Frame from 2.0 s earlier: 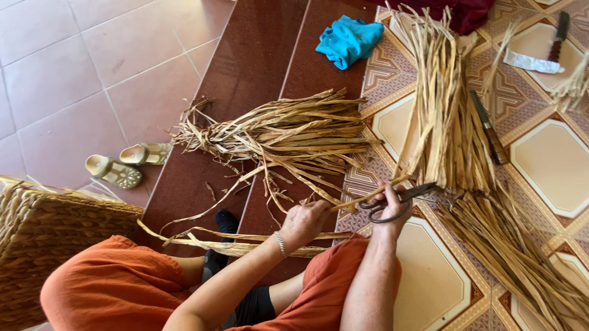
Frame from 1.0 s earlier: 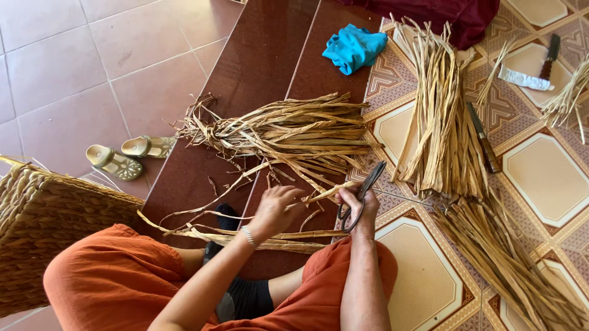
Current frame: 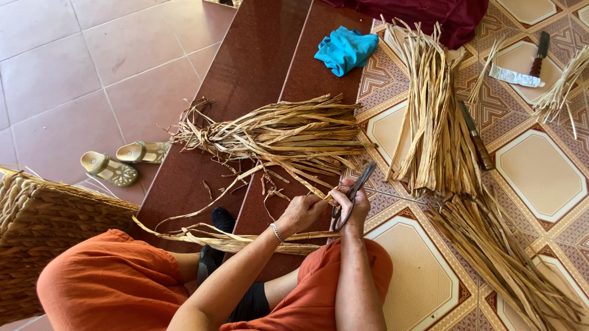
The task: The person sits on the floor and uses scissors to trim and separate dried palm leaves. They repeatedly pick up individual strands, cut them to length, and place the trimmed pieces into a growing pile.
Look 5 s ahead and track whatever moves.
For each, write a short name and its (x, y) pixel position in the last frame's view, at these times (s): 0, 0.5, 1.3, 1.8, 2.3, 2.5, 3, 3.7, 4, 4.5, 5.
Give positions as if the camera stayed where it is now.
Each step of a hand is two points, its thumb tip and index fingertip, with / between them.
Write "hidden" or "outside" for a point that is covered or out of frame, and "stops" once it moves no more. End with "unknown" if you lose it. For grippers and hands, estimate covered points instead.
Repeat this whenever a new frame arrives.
black metal scissors: (352, 195) (384, 198) (393, 198) (363, 200) (317, 204) (311, 204) (313, 202) (374, 200) (348, 197) (353, 197) (349, 206)
single dried palm leaf strand: (299, 179) (298, 226) (266, 218) (240, 206) (246, 177) (257, 197) (255, 209) (242, 234) (253, 232) hidden hidden
single dried palm leaf strand: hidden hidden hidden hidden hidden hidden hidden (295, 174) (295, 174) (297, 161) (276, 173)
left hand: (326, 202)/(321, 207) (285, 233)/(283, 235) (221, 226)/(221, 229) (210, 188)/(209, 182) (228, 216)/(242, 192) (234, 226)/(253, 202) (236, 232)/(255, 211) (203, 222)/(188, 204) (225, 227)/(223, 213) (267, 247)/(274, 239) (315, 224)/(317, 205)
right hand: (334, 189)/(344, 179) (368, 187)/(385, 184) (376, 188)/(394, 184) (350, 200)/(357, 196) (308, 205)/(305, 187) (302, 205)/(301, 188) (304, 199)/(305, 191) (361, 192)/(369, 191) (348, 200)/(348, 198) (340, 198)/(346, 184) (337, 217)/(335, 200)

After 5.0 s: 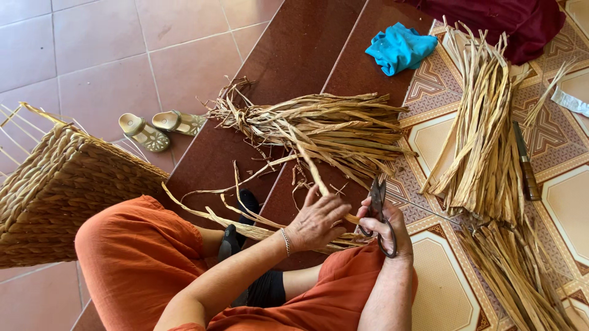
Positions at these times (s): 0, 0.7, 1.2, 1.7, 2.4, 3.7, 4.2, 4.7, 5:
black metal scissors: (378, 213) (370, 202) (423, 217) (472, 240) (553, 234) (327, 206) (290, 213) (329, 197) (409, 207)
single dried palm leaf strand: (311, 167) (308, 176) (329, 182) (369, 209) (386, 213) (308, 184) (325, 187) (306, 193) (302, 196)
left hand: (341, 226)/(346, 207) (346, 206)/(342, 203) (374, 217)/(366, 221) (366, 213)/(363, 214) (317, 217)/(316, 215) (255, 181)/(259, 182) (265, 195)/(268, 194) (239, 181)/(243, 183) (208, 176)/(209, 174)
right hand: (364, 222)/(364, 205) (355, 197)/(360, 188) (410, 208)/(424, 199) (461, 223)/(481, 221) (543, 215)/(573, 214) (310, 202)/(312, 188) (273, 209)/(278, 197) (317, 192)/(318, 194) (393, 200)/(404, 197)

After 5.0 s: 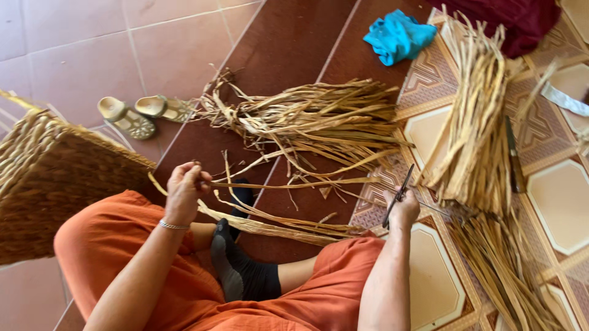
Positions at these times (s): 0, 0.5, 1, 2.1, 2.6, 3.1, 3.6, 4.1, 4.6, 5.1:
black metal scissors: (399, 196) (379, 178) (389, 195) (397, 207) (381, 198) (377, 194) (384, 192) (383, 203) stops
single dried palm leaf strand: (294, 186) (290, 189) (276, 214) hidden hidden hidden hidden hidden hidden hidden
small bunch of trimmed palm strands: (258, 227) (258, 227) (258, 227) (269, 228) (261, 197) (206, 177) (239, 165) (252, 154) (233, 121) (255, 127)
left hand: (197, 165)/(199, 163) (200, 171)/(192, 161) (175, 167)/(170, 154) (304, 244)/(309, 217) (276, 192)/(278, 186) (212, 177)/(212, 174) (247, 166)/(257, 162) (261, 156)/(265, 157) (257, 114)/(261, 104) (269, 126)/(280, 121)
right hand: (384, 189)/(394, 186) (369, 170)/(378, 178) (372, 196)/(381, 190) (388, 212)/(406, 201) (372, 204)/(389, 191) (374, 201)/(384, 190) (347, 184)/(355, 174) (335, 125)/(323, 127) (276, 129)/(272, 123) (291, 119)/(286, 116)

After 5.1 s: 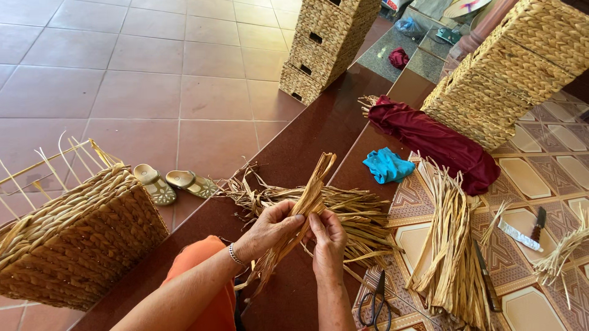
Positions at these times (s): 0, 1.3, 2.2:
small bunch of trimmed palm strands: (296, 216) (305, 238) (306, 243)
left hand: (300, 217)/(307, 216) (301, 235)/(308, 228) (312, 255)/(309, 254)
right hand: (314, 216)/(311, 213) (337, 215)/(328, 212) (339, 213)/(331, 218)

